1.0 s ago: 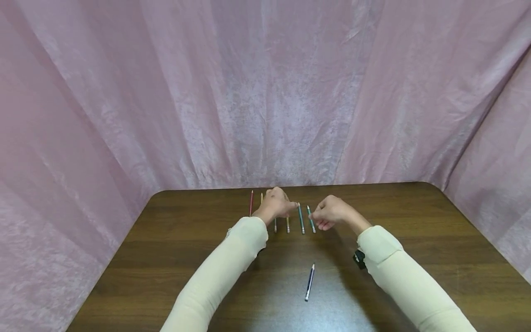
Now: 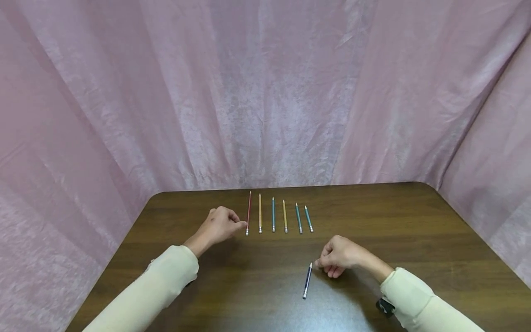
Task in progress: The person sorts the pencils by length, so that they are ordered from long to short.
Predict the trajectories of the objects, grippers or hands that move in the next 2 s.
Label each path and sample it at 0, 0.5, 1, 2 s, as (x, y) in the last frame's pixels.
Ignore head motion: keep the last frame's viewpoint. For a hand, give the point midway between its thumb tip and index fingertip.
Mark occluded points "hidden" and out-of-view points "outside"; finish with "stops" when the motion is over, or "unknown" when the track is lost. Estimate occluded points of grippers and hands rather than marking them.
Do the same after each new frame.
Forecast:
dark blue pencil: (308, 280) (306, 280) (304, 280) (322, 240)
left hand: (242, 226) (230, 230) (234, 231) (245, 220)
right hand: (316, 266) (303, 273) (299, 274) (317, 233)

